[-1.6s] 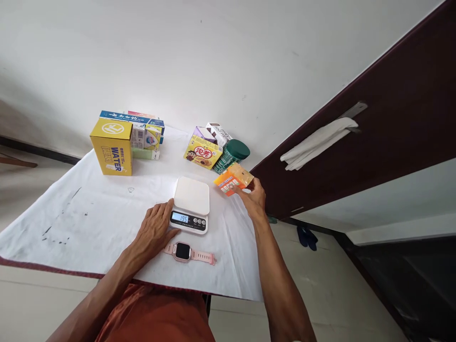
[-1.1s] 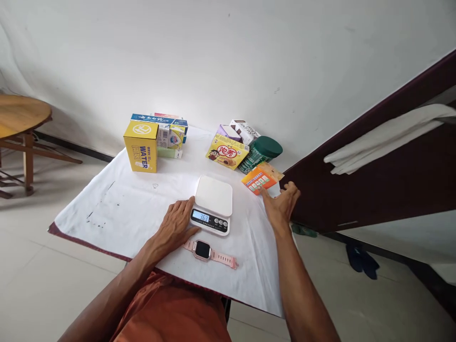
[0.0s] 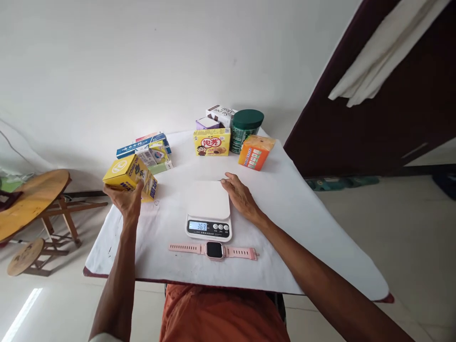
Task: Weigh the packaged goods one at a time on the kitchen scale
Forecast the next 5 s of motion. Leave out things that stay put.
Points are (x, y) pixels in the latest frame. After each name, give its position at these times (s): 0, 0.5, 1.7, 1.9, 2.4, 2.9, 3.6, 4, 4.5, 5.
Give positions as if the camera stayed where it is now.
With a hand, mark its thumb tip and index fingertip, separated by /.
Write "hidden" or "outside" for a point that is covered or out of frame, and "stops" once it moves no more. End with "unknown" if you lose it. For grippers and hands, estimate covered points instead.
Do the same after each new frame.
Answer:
yellow COME ON box: (131, 178) (199, 174) (213, 140) (222, 145) stops
small white printed box: (145, 157) (145, 157) (145, 157) (145, 157) (145, 157) (145, 157) (147, 161) (211, 184) (213, 185) (258, 145)
left hand: (143, 179)/(112, 178) (209, 190)/(179, 165) (216, 148)/(195, 130) (228, 151)/(208, 134) (221, 157)/(202, 137) (153, 158)/(142, 140) (155, 163)/(148, 157) (217, 187)/(212, 179) (216, 184)/(210, 177) (226, 164)/(217, 156)
right hand: (223, 179)/(221, 174) (237, 171)/(229, 178) (254, 164)/(242, 175) (254, 164)/(241, 174) (249, 166)/(239, 178) (244, 168)/(234, 179) (244, 167)/(234, 180) (244, 167)/(235, 180) (240, 169)/(236, 172) (248, 155)/(266, 133)

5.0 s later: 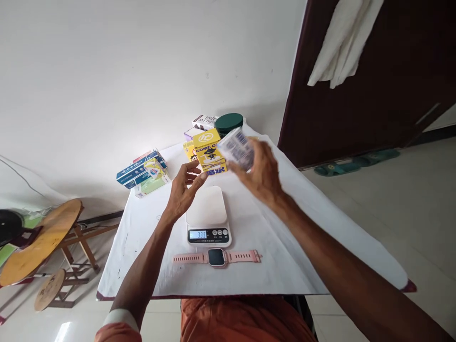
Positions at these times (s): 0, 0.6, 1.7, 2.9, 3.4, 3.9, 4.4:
small white printed box: (237, 149) (239, 141) (244, 138) stops
yellow and white soap box: (154, 168) (154, 168) (156, 164) (205, 197) (235, 122) (230, 112) (229, 122)
left hand: (207, 173)/(201, 166) (184, 195)/(182, 191) (159, 165)/(147, 159) (212, 207)/(201, 195) (234, 131)/(225, 117) (240, 118)/(225, 112) (234, 134)/(220, 123)
right hand: (229, 160)/(242, 137) (236, 150)/(238, 135) (246, 173)/(249, 171) (240, 178)/(241, 181) (239, 180)/(239, 183) (241, 177)/(240, 180) (245, 177)/(244, 181)

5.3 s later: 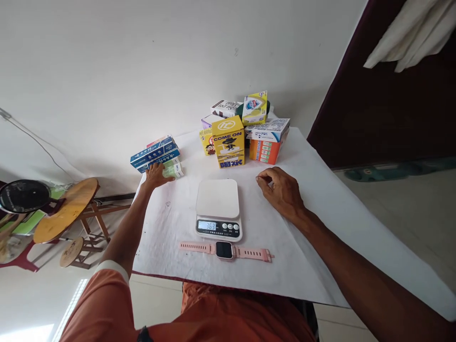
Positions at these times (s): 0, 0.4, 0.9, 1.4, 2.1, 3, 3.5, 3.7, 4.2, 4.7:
light green toothpaste box: (170, 171) (164, 177) (233, 194) (228, 193) (281, 177) (274, 176) stops
blue toothpaste box: (153, 152) (153, 152) (153, 152) (153, 152) (153, 152) (153, 152) (156, 150) (156, 151) (163, 160) (210, 196)
left hand: (174, 180)/(166, 170) (165, 190)/(160, 180) (220, 208)/(222, 188) (182, 184)/(181, 178) (181, 190)/(181, 187) (176, 187)/(174, 180) (164, 157)/(156, 150) (161, 160)/(154, 152) (164, 171)/(158, 159) (201, 208)/(197, 182)
right hand: (259, 179)/(260, 183) (258, 178)/(258, 182) (259, 179)/(259, 182) (231, 194)/(237, 174) (284, 187)/(285, 171) (237, 197)/(236, 192) (238, 191)/(239, 189) (243, 189)/(243, 189) (243, 189)/(244, 189) (269, 175)/(268, 181)

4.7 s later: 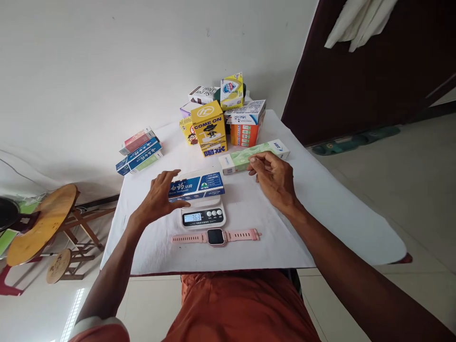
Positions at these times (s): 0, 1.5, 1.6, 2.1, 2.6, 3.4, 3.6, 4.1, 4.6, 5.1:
blue toothpaste box: (196, 186) (250, 145) stops
pink toothpaste box: (139, 139) (139, 139) (139, 139) (136, 143) (132, 136) (195, 186) (194, 186) (215, 163) (243, 136) (242, 140)
left hand: (189, 200)/(182, 174) (211, 148)/(204, 134) (180, 151)/(174, 141) (139, 148)/(127, 139) (133, 144)/(126, 138) (188, 198)/(181, 175) (185, 194)/(177, 168) (207, 177)/(199, 158) (230, 151)/(221, 129) (144, 163)/(132, 153)
right hand: (250, 157)/(249, 163) (242, 183)/(244, 188) (241, 183)/(244, 190) (239, 183)/(248, 192) (240, 181)/(249, 192) (240, 182)/(244, 188) (240, 182)/(244, 188) (241, 181)/(244, 185) (241, 183)/(244, 188) (240, 185)/(247, 193)

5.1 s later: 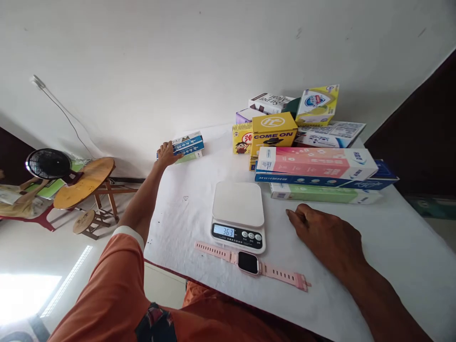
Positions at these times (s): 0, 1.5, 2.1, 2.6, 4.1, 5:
blue toothpaste box: (185, 146) (252, 199) (374, 139) (343, 141) stops
light green toothpaste box: (188, 157) (188, 157) (188, 157) (188, 157) (235, 191) (344, 214)
left hand: (183, 156)/(175, 144) (231, 207)/(237, 186) (329, 153)/(327, 129) (312, 156)/(311, 127) (227, 206)/(226, 184) (297, 219)/(302, 195)
right hand: (291, 213)/(299, 226) (296, 210)/(295, 217) (294, 209)/(292, 212) (295, 211)/(294, 216) (297, 210)/(297, 219) outside

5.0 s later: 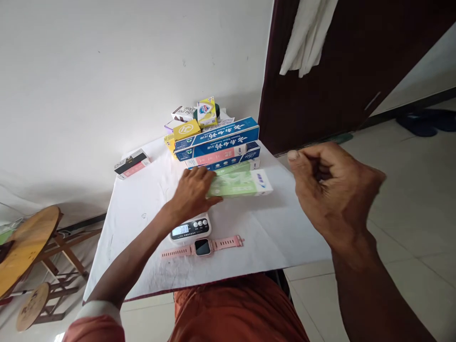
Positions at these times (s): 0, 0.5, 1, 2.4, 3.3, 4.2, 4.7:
light green toothpaste box: (239, 183) (249, 179) stops
black and silver toothpaste box: (130, 161) (130, 161) (134, 161) (147, 180) (185, 197) (239, 169) (238, 170)
pink toothpaste box: (134, 169) (134, 169) (134, 169) (134, 169) (134, 169) (134, 169) (148, 182)
left hand: (219, 198)/(216, 180) (232, 191)/(225, 180) (138, 171)/(130, 160) (145, 191)/(137, 188) (177, 210)/(173, 195) (225, 178)/(217, 163) (150, 191)/(144, 186)
right hand: (290, 153)/(289, 167) (245, 209)/(249, 219) (230, 198)/(235, 202) (231, 195)/(235, 202) (231, 197)/(232, 200) (230, 201)/(229, 203) (229, 199)/(235, 206)

